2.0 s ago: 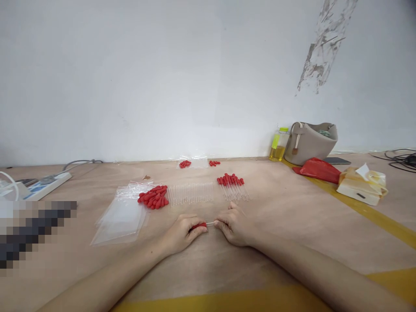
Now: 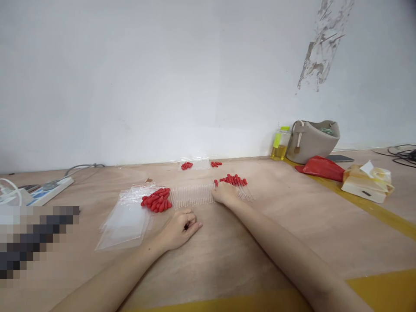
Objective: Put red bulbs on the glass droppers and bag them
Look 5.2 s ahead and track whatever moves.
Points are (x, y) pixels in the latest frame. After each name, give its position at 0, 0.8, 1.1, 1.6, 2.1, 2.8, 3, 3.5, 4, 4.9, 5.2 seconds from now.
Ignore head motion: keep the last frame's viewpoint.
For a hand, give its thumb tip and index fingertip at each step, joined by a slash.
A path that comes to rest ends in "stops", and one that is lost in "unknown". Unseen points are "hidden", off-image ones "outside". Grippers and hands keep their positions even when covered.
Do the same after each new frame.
red rubber bulb: hidden (146, 202) (146, 202) (197, 219) (196, 224) (200, 216) (200, 218) (199, 224) (199, 226) (228, 177) hidden
clear glass dropper tube: (215, 192) (226, 195) (227, 196) (226, 201) (219, 209) (213, 214) (213, 217) (213, 221) (213, 223) (235, 193) hidden
left hand: (200, 223)/(190, 231) (154, 204)/(151, 200) (149, 199)/(148, 202) (192, 219)/(198, 217) (200, 227)/(207, 225) (202, 217)/(203, 220) (204, 220)/(203, 226) (205, 226)/(208, 227) (207, 227)/(207, 231) (199, 221)/(202, 219) (199, 221)/(203, 221)
right hand: (215, 190)/(218, 191) (231, 198)/(227, 192) (231, 199)/(224, 196) (229, 204)/(225, 204) (224, 212)/(218, 211) (218, 217)/(216, 219) (217, 218)/(215, 222) (218, 220)/(215, 224) (215, 222)/(219, 229) (233, 189)/(235, 197) (226, 183)/(228, 189)

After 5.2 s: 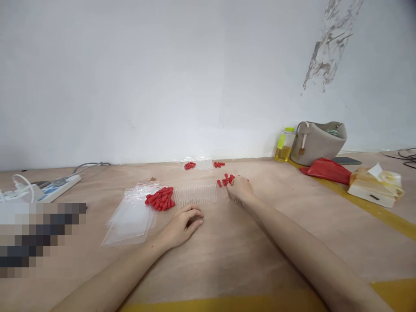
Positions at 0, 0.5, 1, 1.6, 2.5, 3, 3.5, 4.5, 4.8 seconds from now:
red rubber bulb: hidden hidden hidden hidden (193, 205) (199, 216) (201, 214) (200, 224) (202, 228)
clear glass dropper tube: hidden hidden hidden (222, 186) (227, 203) (218, 212) (215, 215) (215, 222) (216, 225)
left hand: (201, 221)/(205, 220) (201, 220)/(205, 220) (201, 220)/(205, 219) (183, 197)/(181, 200) (188, 203)/(186, 205) (202, 218)/(204, 219) (202, 215)/(204, 220) (208, 226)/(209, 229) (210, 229)/(211, 231)

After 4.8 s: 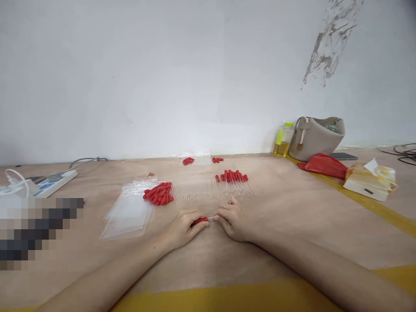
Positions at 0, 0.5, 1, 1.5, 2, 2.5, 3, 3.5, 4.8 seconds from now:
red rubber bulb: (200, 221) (217, 185) hidden hidden hidden hidden hidden hidden hidden
clear glass dropper tube: (214, 218) (228, 193) hidden hidden hidden hidden hidden hidden hidden
red rubber bulb: hidden hidden hidden hidden hidden hidden (149, 194) (189, 204) (196, 214)
clear glass dropper tube: hidden hidden hidden hidden (213, 189) (224, 190) (225, 195) (224, 197) (211, 213)
left hand: (208, 222)/(208, 224) (198, 214)/(200, 207) (197, 215)/(197, 219) (198, 217)/(195, 220) (198, 218)/(195, 220) (176, 196)/(180, 194) (152, 193)/(148, 194) (187, 204)/(187, 202) (203, 217)/(205, 221)
right hand: (216, 216)/(218, 222) (227, 198)/(226, 202) (219, 177)/(224, 181) (217, 183)/(221, 184) (216, 182)/(218, 185) (229, 195)/(222, 190) (231, 198)/(226, 198) (230, 200)/(227, 200) (218, 213)/(217, 215)

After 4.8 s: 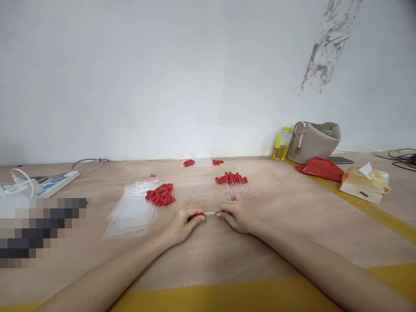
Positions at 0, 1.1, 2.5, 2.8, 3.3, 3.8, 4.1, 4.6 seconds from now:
red rubber bulb: (198, 214) (205, 205) hidden hidden hidden hidden hidden hidden
red rubber bulb: hidden hidden hidden hidden (158, 193) (191, 199) (200, 217) (200, 209)
clear glass dropper tube: hidden hidden (212, 191) (212, 190) (227, 193) (229, 195) (227, 199) (218, 208)
left hand: (204, 217)/(206, 221) (202, 219)/(206, 204) (197, 218)/(202, 215) (192, 210)/(193, 207) (169, 192)/(160, 196) (185, 201)/(183, 203) (203, 222)/(201, 215) (202, 211)/(204, 212)
right hand: (219, 213)/(218, 216) (224, 208)/(223, 212) (216, 190)/(217, 186) (215, 189)/(217, 187) (234, 198)/(231, 198) (235, 200)/(231, 200) (232, 203)/(229, 204) (223, 213)/(219, 212)

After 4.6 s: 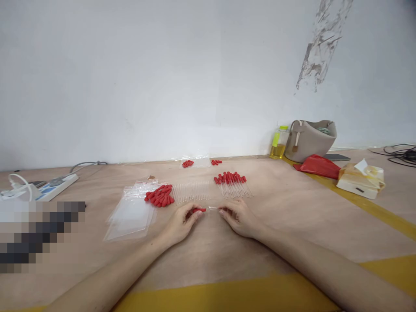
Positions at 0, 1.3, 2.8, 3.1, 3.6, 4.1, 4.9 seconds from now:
red rubber bulb: (200, 210) (201, 223) hidden hidden hidden hidden hidden
clear glass dropper tube: (217, 208) (214, 220) hidden hidden hidden hidden hidden
red rubber bulb: hidden hidden hidden hidden hidden (150, 196) (155, 188)
clear glass dropper tube: hidden hidden hidden hidden (209, 190) (225, 193) (227, 200)
left hand: (201, 212)/(203, 212) (208, 224)/(209, 230) (197, 218)/(187, 225) (196, 217)/(193, 221) (179, 197)/(175, 201) (153, 194)/(145, 197) (158, 188)/(154, 192)
right hand: (222, 212)/(218, 212) (220, 220)/(220, 226) (218, 185)/(222, 184) (213, 187)/(216, 185) (210, 189)/(211, 189) (226, 193)/(227, 196) (228, 202)/(228, 205)

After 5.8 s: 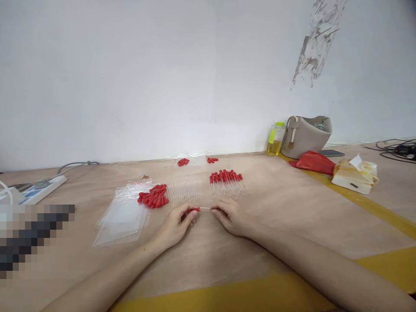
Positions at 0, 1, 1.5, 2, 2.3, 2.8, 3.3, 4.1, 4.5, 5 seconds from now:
red rubber bulb: (194, 210) (195, 222) (211, 185) hidden hidden hidden hidden hidden hidden hidden
clear glass dropper tube: (208, 209) (209, 219) (222, 195) hidden hidden hidden hidden hidden hidden hidden
red rubber bulb: hidden hidden hidden hidden hidden hidden hidden (160, 188) (196, 203) (198, 209)
clear glass dropper tube: hidden hidden hidden hidden hidden (206, 189) (211, 182) (221, 195) (217, 202) (211, 208)
left hand: (196, 211)/(199, 215) (202, 222)/(203, 225) (192, 215)/(195, 208) (191, 216)/(195, 215) (192, 216)/(195, 215) (191, 216)/(195, 215) (180, 203)/(178, 207) (163, 186)/(159, 188) (195, 205)/(195, 205) (201, 210)/(205, 212)
right hand: (215, 211)/(211, 213) (212, 218)/(215, 224) (224, 196)/(221, 200) (220, 179)/(221, 182) (217, 181)/(218, 182) (210, 185)/(211, 183) (213, 182)/(215, 182) (225, 199)/(219, 197) (221, 205)/(218, 206) (216, 210)/(214, 212)

